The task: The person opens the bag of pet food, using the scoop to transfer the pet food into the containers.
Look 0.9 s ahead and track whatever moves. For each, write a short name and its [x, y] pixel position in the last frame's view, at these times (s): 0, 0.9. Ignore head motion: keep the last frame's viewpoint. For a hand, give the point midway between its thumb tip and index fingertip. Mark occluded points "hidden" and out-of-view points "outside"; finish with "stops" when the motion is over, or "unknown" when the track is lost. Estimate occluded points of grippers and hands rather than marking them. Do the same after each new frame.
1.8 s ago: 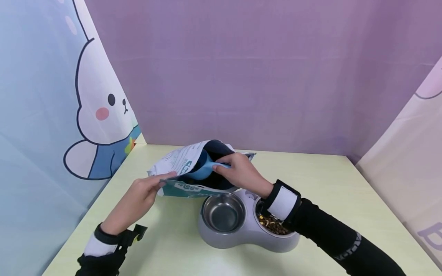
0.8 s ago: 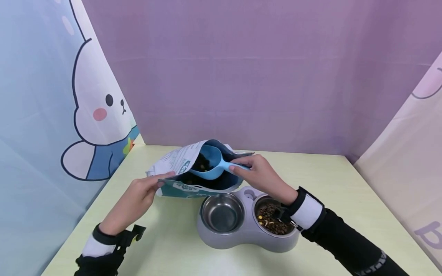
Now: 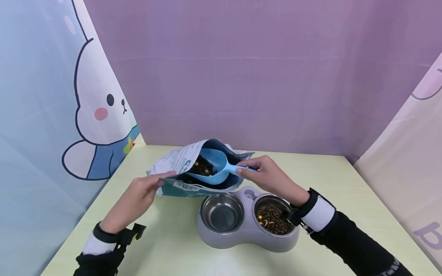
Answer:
right hand: [234, 171] [246, 171]

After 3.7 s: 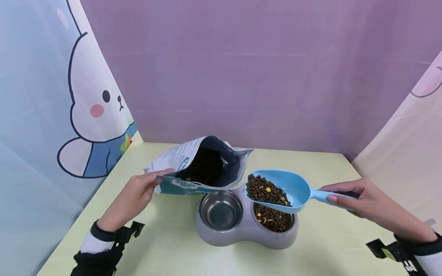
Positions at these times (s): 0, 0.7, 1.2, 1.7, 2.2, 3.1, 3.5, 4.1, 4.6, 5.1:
blue plastic scoop: [289, 191] [277, 198] [260, 203] [252, 204] [253, 204] [253, 202] [251, 201] [249, 198] [244, 196] [240, 197]
right hand: [325, 195] [307, 200] [285, 203] [273, 202] [271, 200] [267, 199] [264, 198] stops

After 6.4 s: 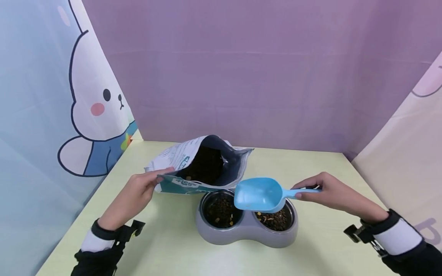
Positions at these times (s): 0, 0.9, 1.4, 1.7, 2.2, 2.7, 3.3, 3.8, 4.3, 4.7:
blue plastic scoop: [266, 195] [283, 175] [255, 162] [243, 162] [233, 163] [225, 163] [217, 164] stops
right hand: [294, 195] [322, 174] [291, 162] [272, 163] [254, 168] [243, 171] [232, 167] [220, 165] [221, 165] [223, 167]

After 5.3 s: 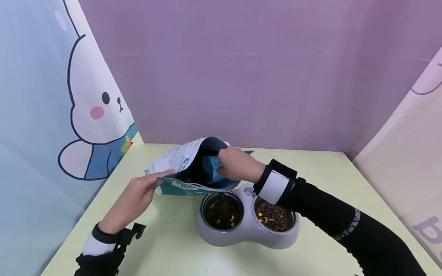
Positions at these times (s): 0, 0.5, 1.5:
blue plastic scoop: [213, 168] [202, 173] [199, 170]
right hand: [221, 169] [213, 175] [208, 173]

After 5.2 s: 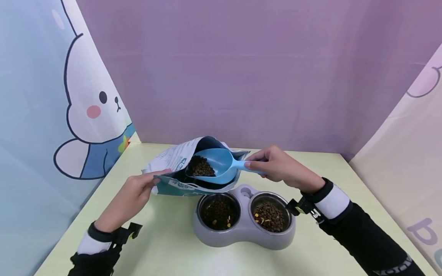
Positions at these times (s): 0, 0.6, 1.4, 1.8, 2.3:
blue plastic scoop: [219, 166] [220, 166] [220, 166] [219, 167] [228, 166]
right hand: [245, 167] [246, 166] [248, 166] [250, 167] [261, 168]

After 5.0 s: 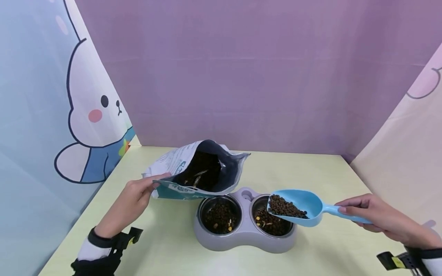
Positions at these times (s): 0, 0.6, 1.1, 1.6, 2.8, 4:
blue plastic scoop: [305, 208] [303, 209] [303, 208] [307, 205] [303, 199] [274, 167]
right hand: [337, 211] [331, 208] [325, 204] [327, 202] [321, 199] [314, 167]

